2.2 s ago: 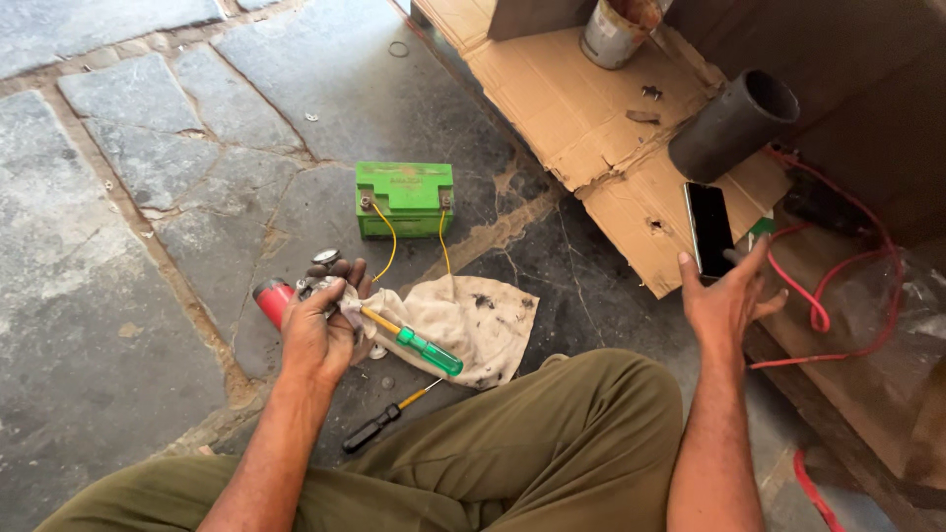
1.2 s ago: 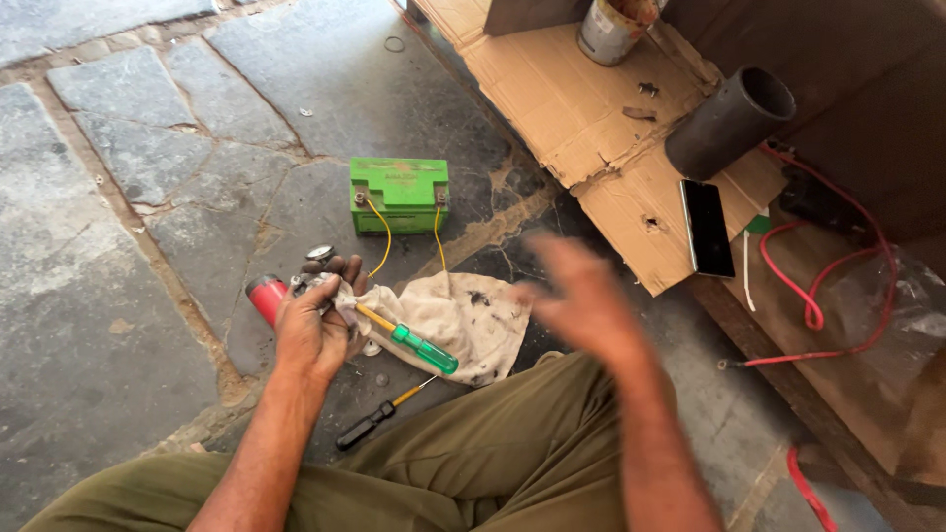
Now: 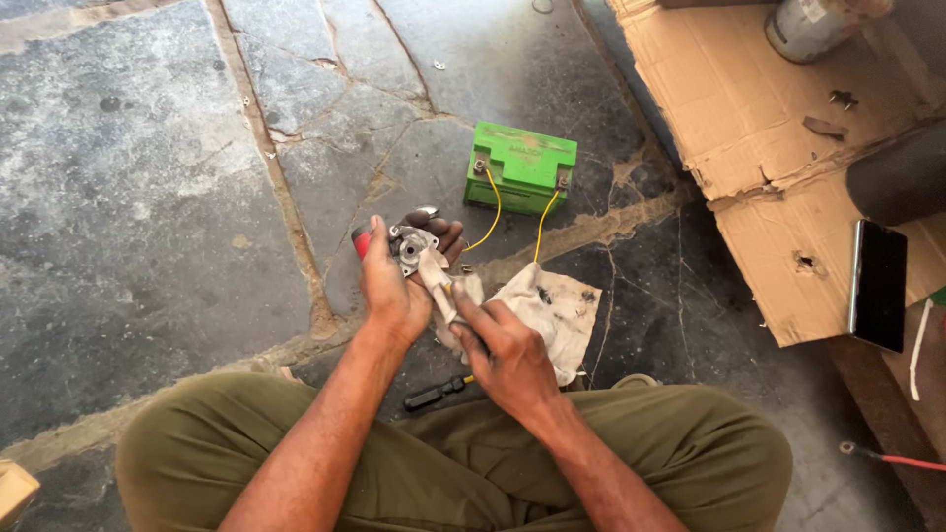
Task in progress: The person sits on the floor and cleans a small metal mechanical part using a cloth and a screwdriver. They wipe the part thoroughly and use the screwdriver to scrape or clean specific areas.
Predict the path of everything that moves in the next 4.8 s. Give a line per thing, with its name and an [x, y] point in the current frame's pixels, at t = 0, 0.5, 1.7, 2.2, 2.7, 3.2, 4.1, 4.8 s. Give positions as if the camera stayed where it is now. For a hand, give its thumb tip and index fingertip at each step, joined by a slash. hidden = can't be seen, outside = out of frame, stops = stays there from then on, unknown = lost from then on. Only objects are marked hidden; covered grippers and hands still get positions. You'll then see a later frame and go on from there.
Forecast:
small triangular metal part: [411, 248] [412, 252] [413, 258] [441, 263] [434, 261] [410, 253] [431, 260] [443, 273]
stained white cloth: [532, 313] [532, 310] [525, 290] [547, 263] [569, 283] [536, 282] [530, 285] [548, 305]
green-handled screwdriver: [455, 299] [459, 295] [513, 301] [525, 296] [514, 295] [506, 304] [505, 303] [505, 321]
left hand: [370, 221]/[423, 219] [375, 226]/[419, 229] [373, 221]/[417, 234] [481, 267]/[462, 254] [476, 266]/[457, 253] [445, 247]/[430, 242] [470, 266]/[448, 249] [486, 284]/[462, 274]
right hand: [456, 332]/[453, 291] [461, 329]/[455, 286] [497, 307]/[510, 286] [514, 293]/[521, 285] [507, 295]/[507, 297] [503, 307]/[507, 307] [497, 305]/[502, 288] [471, 313]/[482, 289]

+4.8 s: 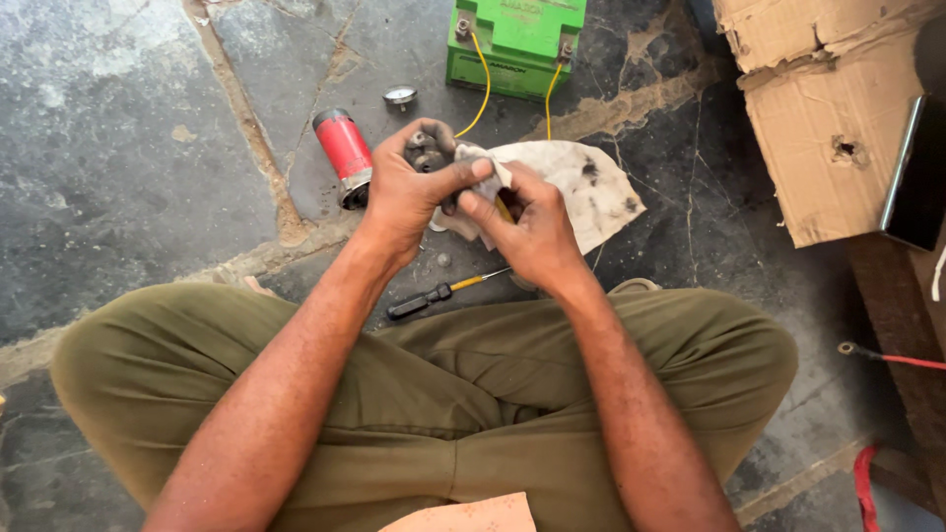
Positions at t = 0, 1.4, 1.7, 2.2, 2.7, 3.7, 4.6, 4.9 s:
small triangular metal part: [427, 154] [414, 142] [408, 143] [405, 145] [399, 146] [389, 149] stops
stained white cloth: [559, 189] [507, 163] [493, 163] stops
left hand: [482, 166]/[451, 154] [374, 101]/[424, 102] [366, 100]/[420, 109] [364, 104]/[416, 117] [359, 107]/[409, 116] [351, 108]/[401, 117] stops
right hand: [465, 202]/[477, 171] [480, 189]/[467, 130] [468, 207]/[437, 153] [466, 213]/[441, 167] [469, 218]/[445, 183] [458, 219]/[429, 179] [458, 221]/[435, 186] [454, 213]/[430, 176]

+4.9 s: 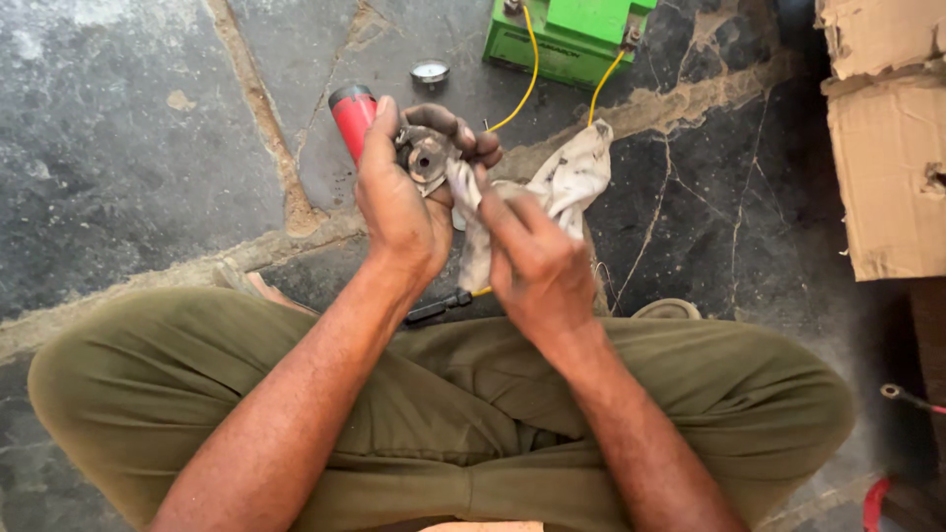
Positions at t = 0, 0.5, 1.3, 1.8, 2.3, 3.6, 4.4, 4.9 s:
stained white cloth: [544, 189] [539, 190] [509, 210] [525, 197] stops
left hand: [376, 110]/[437, 128] [374, 113]/[431, 126] [379, 116]/[439, 103] [402, 121]/[457, 120] [404, 124]/[455, 127] [399, 134]/[450, 131] stops
right hand: [493, 238]/[471, 197] [495, 242]/[470, 202] [487, 228]/[496, 202] [482, 244]/[478, 213] [481, 248]/[474, 216] [476, 247]/[470, 218] [472, 251]/[463, 218] [473, 243]/[467, 214]

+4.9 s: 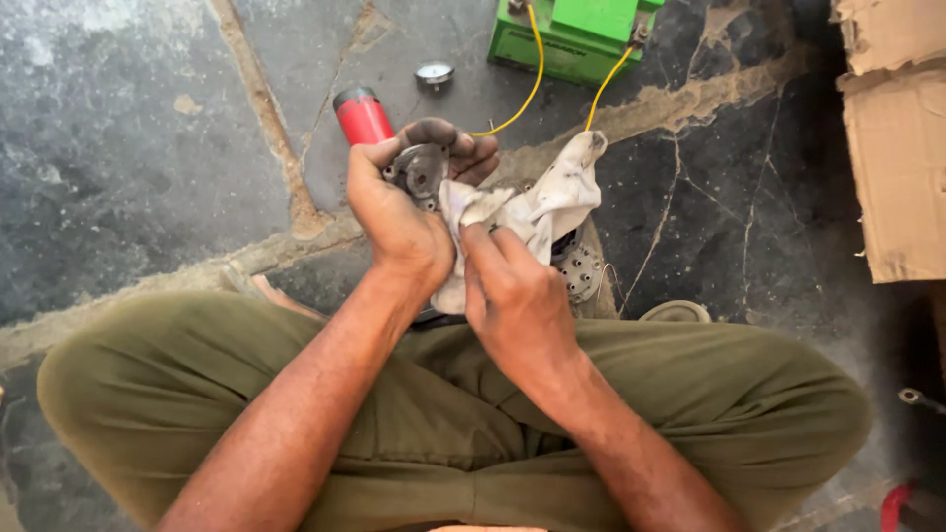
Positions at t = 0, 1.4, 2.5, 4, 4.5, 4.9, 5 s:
small triangular metal part: [418, 173] [435, 177] [434, 174] [429, 169] [421, 163] [414, 148] [416, 157]
stained white cloth: [529, 207] [527, 193] [528, 192] [526, 188] [533, 199] stops
left hand: [393, 139]/[445, 132] [411, 139]/[461, 139] [409, 138]/[461, 139] [399, 130]/[455, 125] [393, 122]/[447, 115] [384, 117]/[437, 108] [387, 116]/[436, 106]

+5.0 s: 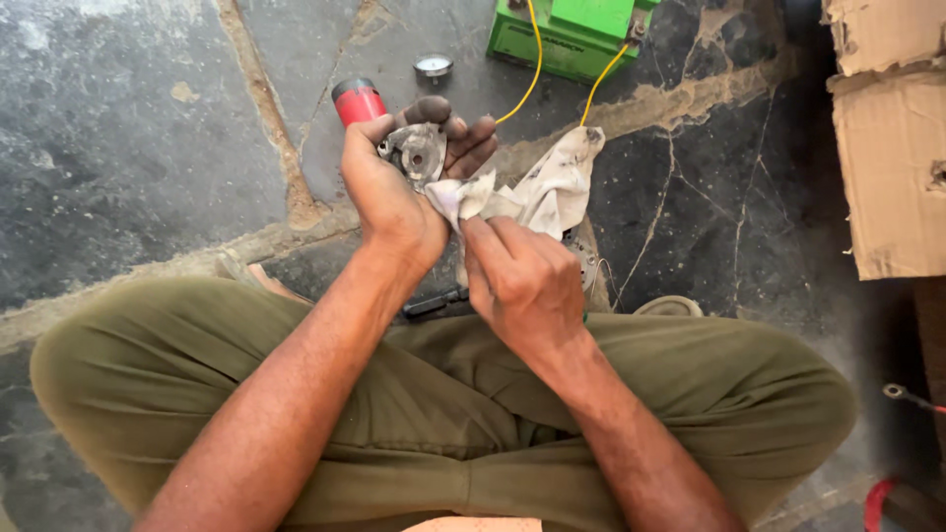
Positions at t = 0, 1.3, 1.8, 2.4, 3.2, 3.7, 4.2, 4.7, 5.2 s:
small triangular metal part: [415, 154] [470, 154] [403, 117] [442, 137] [449, 145] [421, 125] [418, 127] [425, 133] [427, 130]
stained white cloth: [528, 192] [565, 180] [502, 148] [549, 154] [534, 168] [506, 180] [504, 203] [497, 196] [499, 190]
green-handled screwdriver: hidden [617, 242] [640, 177] [603, 198] [548, 228] [532, 217] hidden hidden hidden
left hand: [388, 113]/[436, 104] [537, 159]/[529, 158] [456, 79]/[475, 88] [518, 128]/[501, 113] [515, 135]/[511, 144] [474, 95]/[480, 115] [337, 42]/[446, 88] [383, 65]/[457, 97] [389, 70]/[452, 91]
right hand: [473, 241]/[470, 218] [635, 143]/[614, 125] [611, 178]/[620, 158] [563, 186]/[643, 100] [603, 172]/[628, 103] [510, 208]/[511, 145] [505, 256]/[476, 204] [484, 259]/[457, 198] [482, 259]/[463, 193]

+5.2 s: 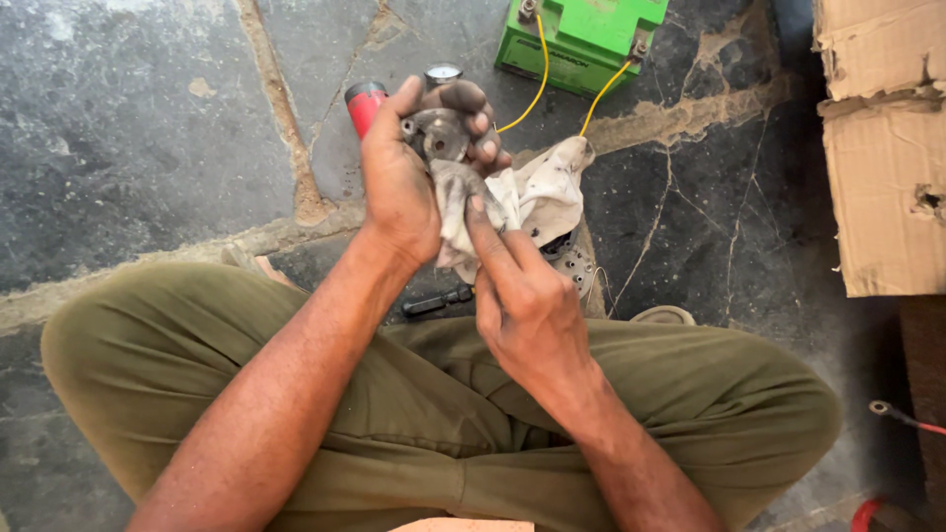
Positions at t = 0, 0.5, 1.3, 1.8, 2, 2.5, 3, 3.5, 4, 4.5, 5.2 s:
small triangular metal part: [439, 139] [434, 140] [415, 140] [411, 140] [411, 135] [410, 134] [408, 133] [407, 138] [416, 123] [420, 132] [419, 132]
left hand: [405, 80]/[465, 102] [403, 85]/[461, 103] [368, 74]/[442, 100] [348, 71]/[434, 96] [342, 74]/[433, 100] [339, 79]/[423, 106] [340, 72]/[422, 99] [340, 72]/[426, 99] [350, 65]/[444, 92] stops
right hand: [488, 265]/[472, 200] [486, 266]/[470, 196] [484, 259]/[472, 189] [488, 257]/[469, 187] [487, 252]/[471, 187] [496, 247]/[475, 182] [494, 243]/[467, 182] [486, 246]/[458, 184] [488, 238]/[465, 179] [495, 233]/[481, 180] [496, 231]/[484, 161]

